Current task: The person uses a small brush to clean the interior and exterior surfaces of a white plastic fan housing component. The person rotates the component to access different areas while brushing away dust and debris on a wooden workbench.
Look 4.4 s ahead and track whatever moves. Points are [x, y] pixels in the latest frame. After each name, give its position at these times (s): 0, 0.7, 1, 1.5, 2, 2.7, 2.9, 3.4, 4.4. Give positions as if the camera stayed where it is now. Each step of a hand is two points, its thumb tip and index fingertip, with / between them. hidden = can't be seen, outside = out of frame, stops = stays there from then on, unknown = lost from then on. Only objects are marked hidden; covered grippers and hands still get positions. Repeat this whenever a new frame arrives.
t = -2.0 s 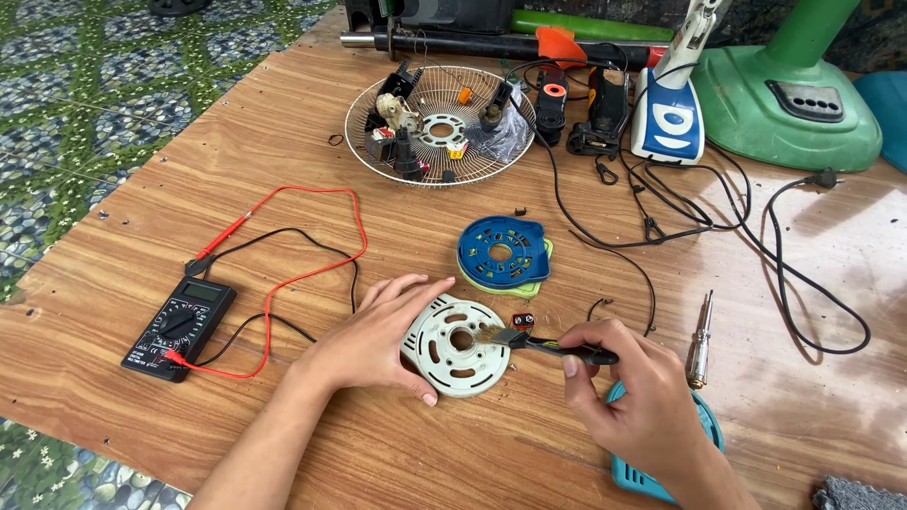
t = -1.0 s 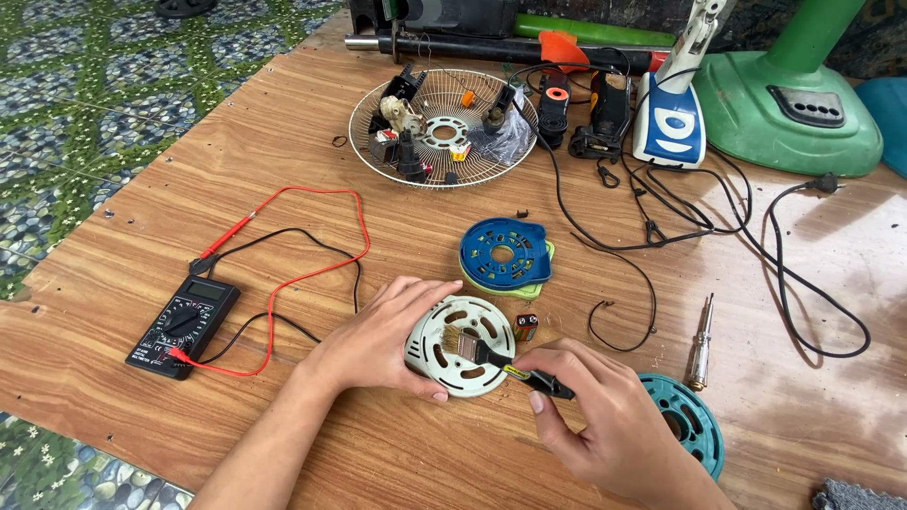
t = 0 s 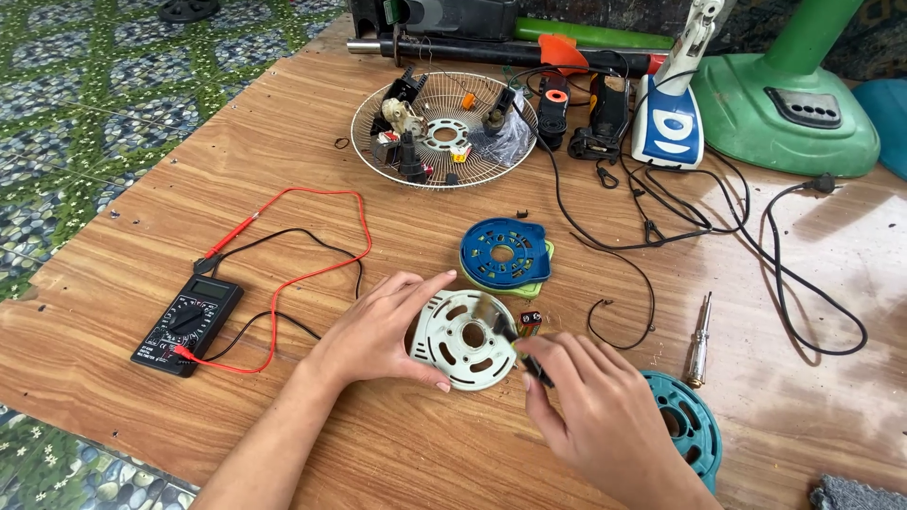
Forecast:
small black-handled brush: [516, 344] [526, 331] [524, 333] [521, 345] [526, 339] [542, 348] [546, 345] [527, 360] [531, 335]
left hand: [445, 393]/[450, 273] [448, 403]/[460, 279] [446, 392]/[450, 265] [443, 388]/[428, 269] stops
right hand: [529, 374]/[521, 352] [557, 346]/[553, 329] [550, 355]/[540, 330] [552, 376]/[542, 345] [558, 364]/[549, 336] [563, 360]/[561, 349] [574, 352]/[569, 342] [557, 368]/[549, 351] [560, 357]/[552, 341]

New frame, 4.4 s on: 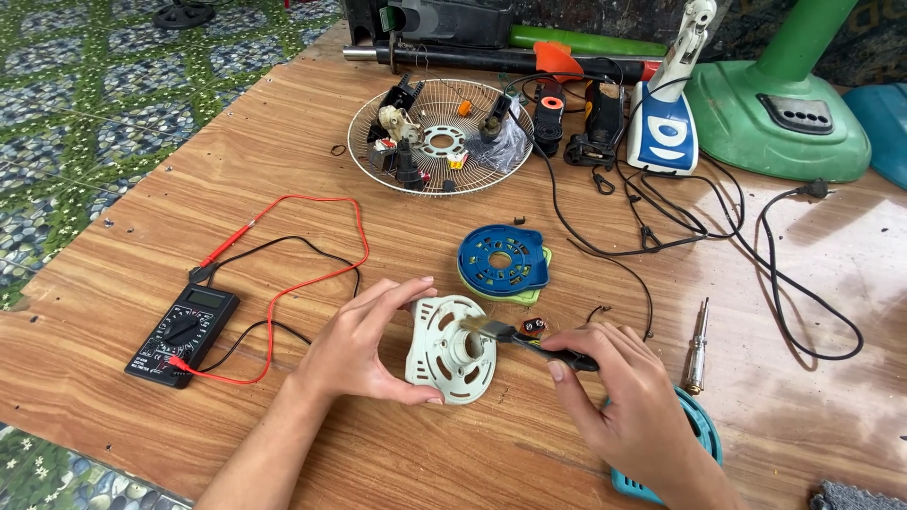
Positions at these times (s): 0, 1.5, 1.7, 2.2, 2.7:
small black-handled brush: [527, 341] [530, 336] [516, 349] [503, 369] [499, 402]
left hand: [441, 399]/[427, 281] [429, 408]/[422, 270] [430, 409]/[422, 270] [422, 408]/[421, 266] [421, 410]/[436, 275]
right hand: [556, 364]/[548, 348] [560, 353]/[551, 336] [544, 374]/[533, 353] [539, 394]/[524, 377] [544, 432]/[540, 414]

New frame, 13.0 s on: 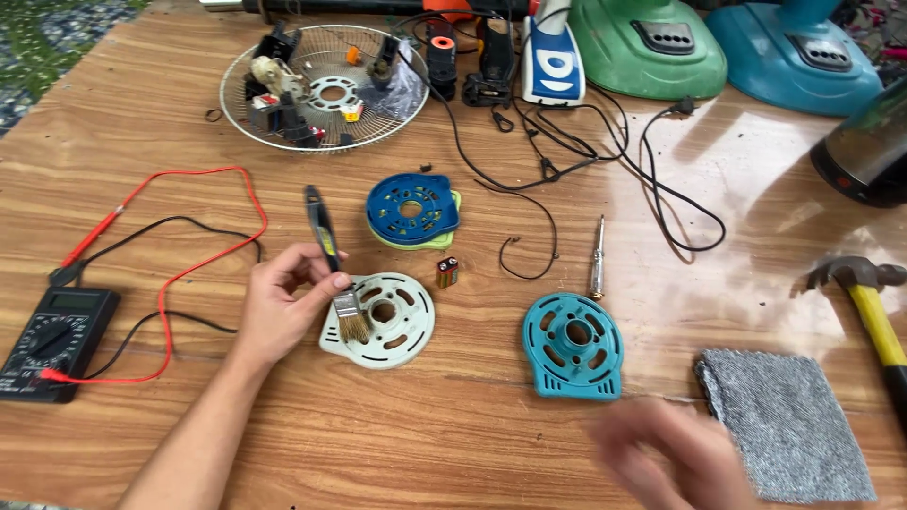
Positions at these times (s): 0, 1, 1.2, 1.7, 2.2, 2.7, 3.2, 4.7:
small black-handled brush: [335, 266] [399, 248] [396, 251] [390, 258] [391, 262] [399, 253] [423, 254] [394, 260]
left hand: [347, 277]/[341, 255] [358, 367]/[355, 247] stops
right hand: [562, 413]/[543, 396] [404, 236]/[398, 240] [406, 236]/[400, 242] [403, 247]/[397, 251] [410, 245]/[405, 248] [411, 236]/[408, 244] [419, 232]/[425, 249] [392, 258]/[385, 257]

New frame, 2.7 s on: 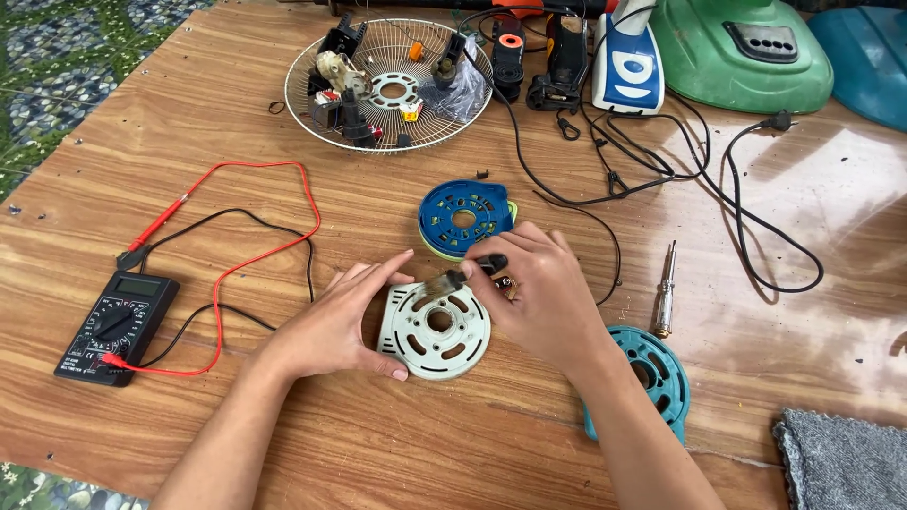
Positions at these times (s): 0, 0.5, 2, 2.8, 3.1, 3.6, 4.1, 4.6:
small black-handled brush: [459, 278] [486, 282] [453, 284] [420, 313] [415, 332] [417, 331] [433, 338] [453, 339]
left hand: [407, 389]/[410, 255] [408, 391]/[411, 255] [408, 392]/[410, 256] [409, 385]/[407, 250] [407, 383]/[398, 243] [400, 383]/[401, 249] [377, 375]/[402, 259] [383, 376]/[402, 261]
right hand: [473, 261]/[469, 268] [483, 258]/[488, 277] [451, 281]/[443, 280] [412, 323]/[410, 320] [410, 341]/[408, 331] [415, 340]/[410, 333] [422, 336]/[426, 335] [446, 318]/[453, 333]

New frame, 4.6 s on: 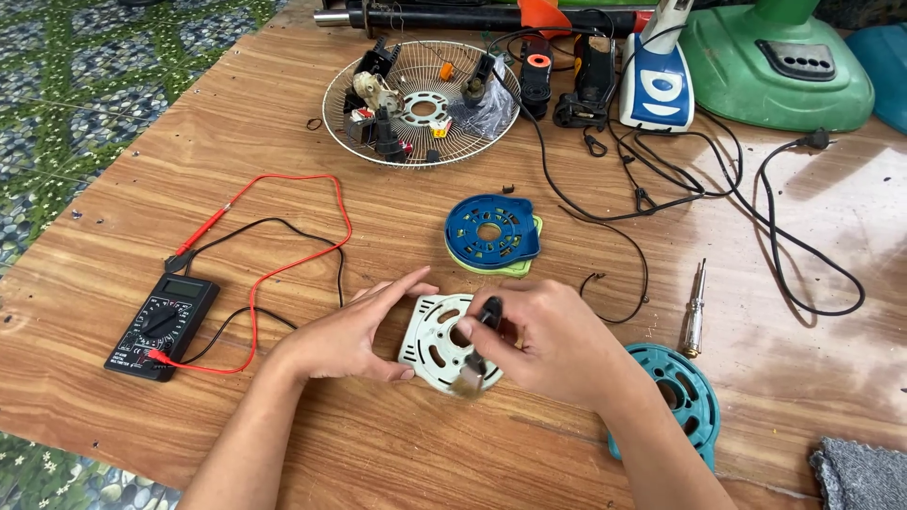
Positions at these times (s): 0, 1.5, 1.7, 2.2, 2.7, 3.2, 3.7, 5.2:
small black-handled brush: [479, 347] [506, 299] [476, 307] [535, 376] [509, 352] [517, 333] [521, 338] [547, 337]
left hand: [407, 382]/[429, 271] [409, 390]/[433, 275] [412, 391]/[432, 274] [427, 400]/[450, 283] [436, 414]/[453, 280] [437, 414]/[454, 277] [434, 333]/[450, 277] [430, 410]/[452, 278]
right hand: [473, 326]/[479, 341] [485, 286]/[491, 294] [468, 308]/[482, 310] [528, 367]/[529, 366] [505, 350]/[506, 350] [522, 343]/[521, 338] [520, 344]/[518, 337] [552, 328]/[547, 339]

